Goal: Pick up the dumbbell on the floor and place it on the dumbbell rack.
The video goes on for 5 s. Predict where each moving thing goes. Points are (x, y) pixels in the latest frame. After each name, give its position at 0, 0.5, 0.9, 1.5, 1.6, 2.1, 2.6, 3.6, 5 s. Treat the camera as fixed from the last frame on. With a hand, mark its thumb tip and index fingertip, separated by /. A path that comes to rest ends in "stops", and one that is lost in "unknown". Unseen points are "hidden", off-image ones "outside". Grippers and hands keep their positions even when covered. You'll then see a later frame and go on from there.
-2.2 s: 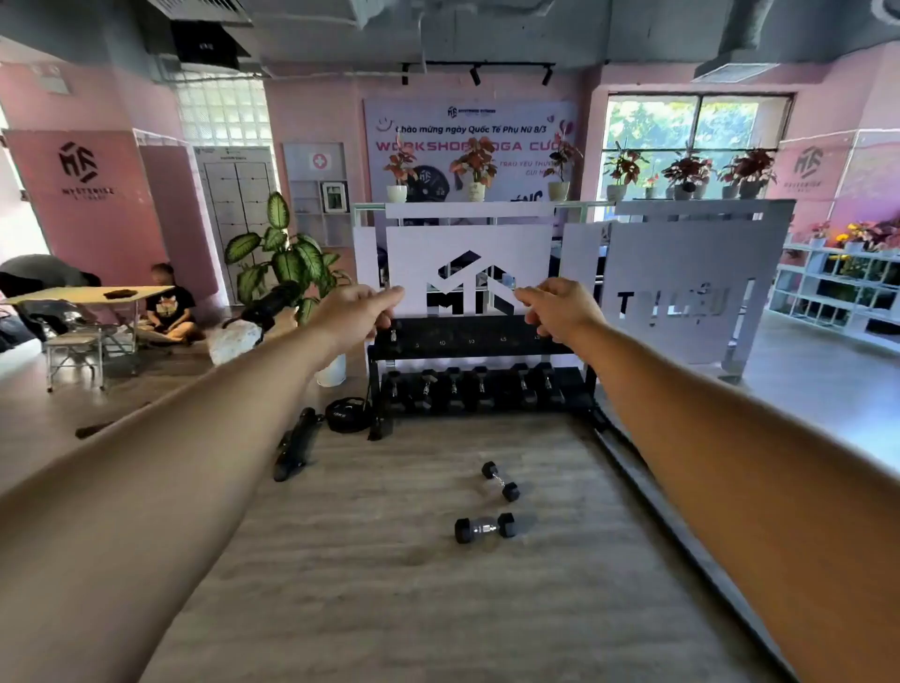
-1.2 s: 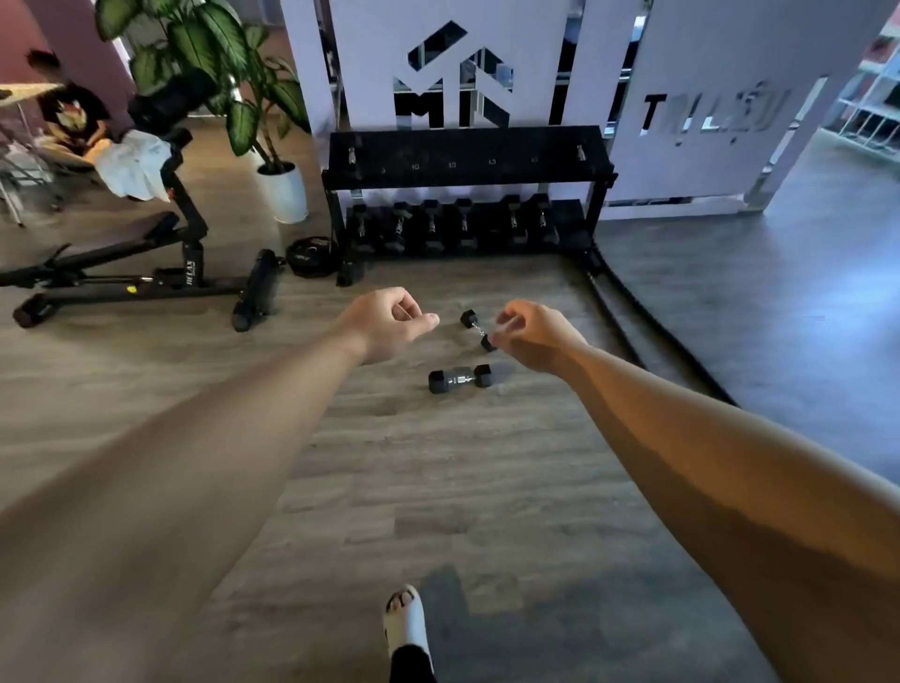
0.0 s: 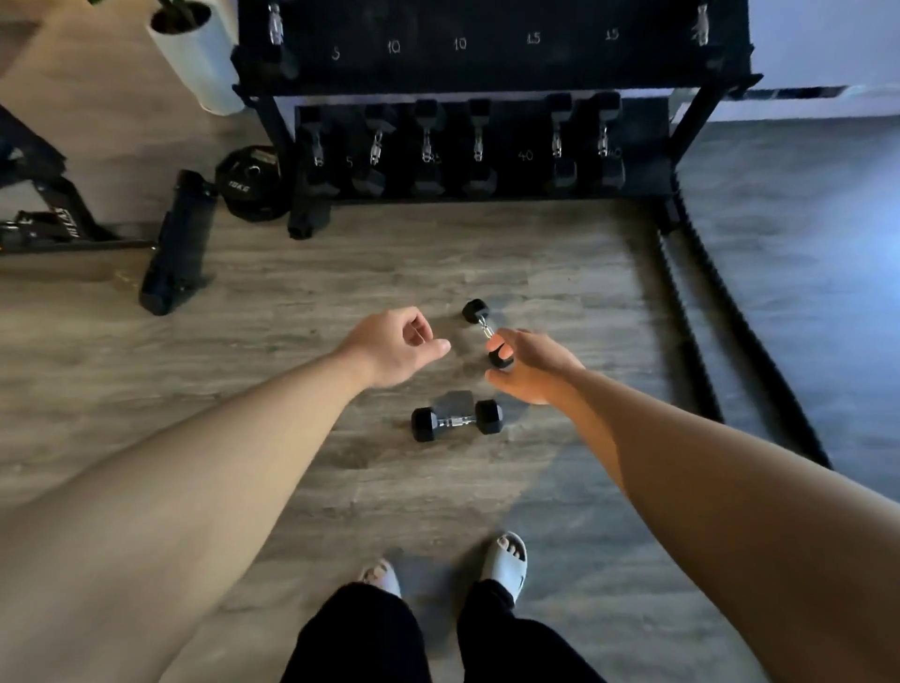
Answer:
black hex dumbbell with chrome handle: (457, 421) (457, 421) (457, 421) (457, 421) (457, 421) (460, 422) (458, 412) (418, 206) outside
left hand: (451, 343)/(430, 345) (452, 309)/(440, 312) (441, 357)/(432, 358) (441, 397)/(432, 396) (440, 402)/(432, 400) (444, 420)/(429, 408) (438, 408)/(430, 393) (395, 172)/(376, 131) outside
right hand: (490, 373)/(485, 351) (456, 342)/(456, 329) (453, 382)/(451, 373) (443, 415)/(441, 405) (446, 421)/(443, 408) (459, 426)/(453, 421) (454, 414)/(450, 411) (407, 209)/(410, 206) outside

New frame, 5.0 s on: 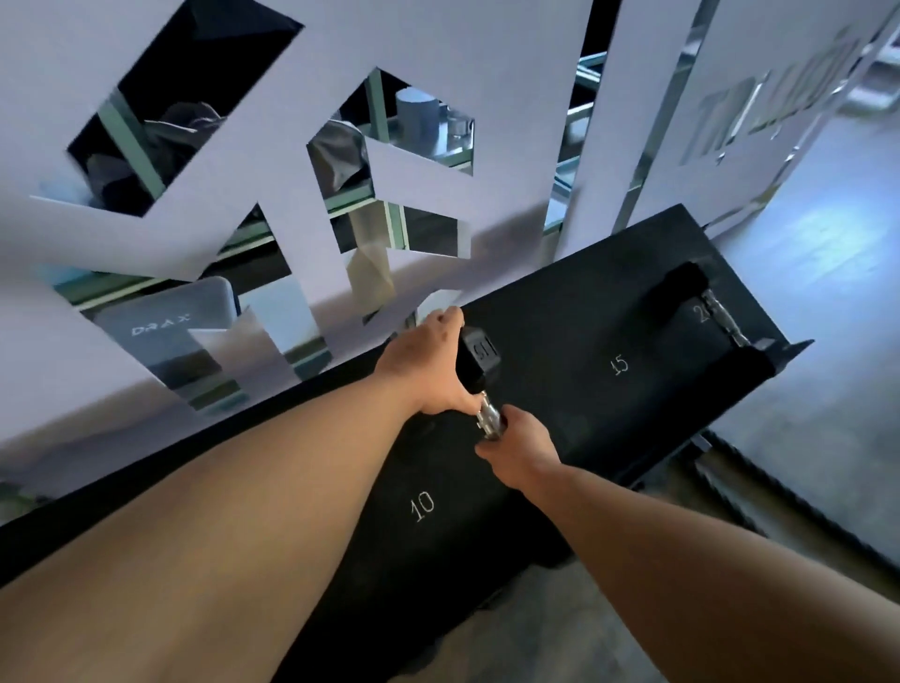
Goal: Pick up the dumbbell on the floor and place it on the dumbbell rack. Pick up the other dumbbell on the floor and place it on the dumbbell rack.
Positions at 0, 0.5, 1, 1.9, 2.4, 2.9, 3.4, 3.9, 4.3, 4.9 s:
black hex dumbbell with chrome handle: (509, 444) (530, 427) (524, 435) (528, 446) stops
left hand: (483, 404)/(458, 328) (504, 399)/(493, 338) (495, 411)/(486, 350) (737, 617)/(684, 578) outside outside outside outside outside outside
right hand: (486, 448)/(494, 439) (517, 437)/(518, 421) (510, 447)/(523, 432) (816, 652)/(803, 616) outside outside outside outside outside outside

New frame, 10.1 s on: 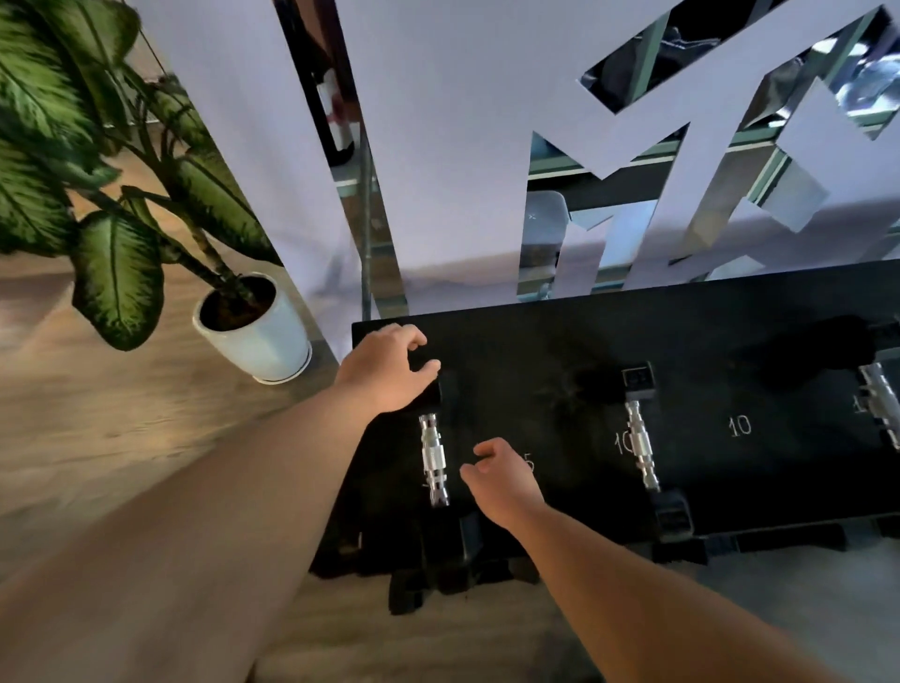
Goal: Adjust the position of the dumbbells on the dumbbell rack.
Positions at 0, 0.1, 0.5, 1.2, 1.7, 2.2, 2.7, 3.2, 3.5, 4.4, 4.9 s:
large black hex dumbbell with chrome handle: (435, 459) (435, 459) (436, 458) (437, 464) (524, 449) (770, 457) outside outside outside outside outside
left hand: (433, 363)/(421, 343) (411, 375)/(404, 354) (423, 403)/(409, 354) (447, 412)/(437, 354) (534, 387)/(528, 316) (834, 393)/(809, 297) outside outside outside outside outside
right hand: (466, 467)/(476, 449) (451, 473)/(463, 453) (426, 478)/(446, 452) (420, 460)/(423, 463) (501, 441)/(513, 447) (753, 445)/(756, 453) outside outside outside outside outside

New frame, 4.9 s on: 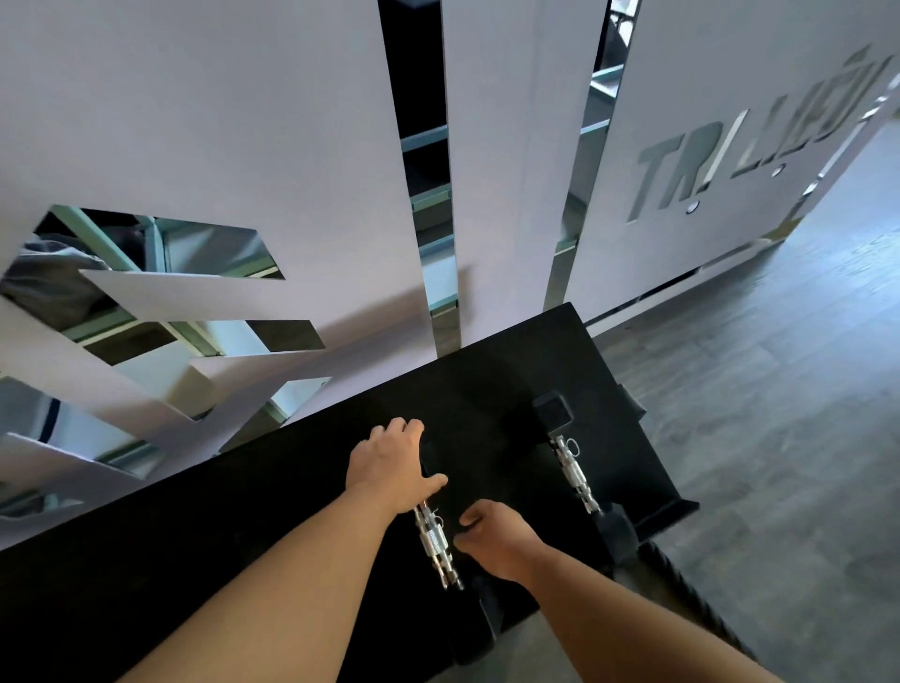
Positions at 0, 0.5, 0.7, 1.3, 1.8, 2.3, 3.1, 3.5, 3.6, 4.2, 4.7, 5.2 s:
small black hex dumbbell with chrome handle: (575, 475) (575, 475) (575, 475) (575, 477) (566, 479) (382, 504) outside outside outside outside outside outside
left hand: (447, 470)/(420, 418) (538, 425)/(506, 383) (564, 426)/(535, 383) (572, 441)/(551, 390) (557, 435)/(548, 392) (360, 444)/(357, 373) outside outside outside outside outside (88, 672)/(108, 599)
right hand: (458, 538)/(460, 522) (517, 483)/(516, 467) (553, 475)/(551, 457) (560, 486)/(569, 477) (551, 478)/(557, 484) (365, 492)/(373, 496) outside outside outside outside outside outside

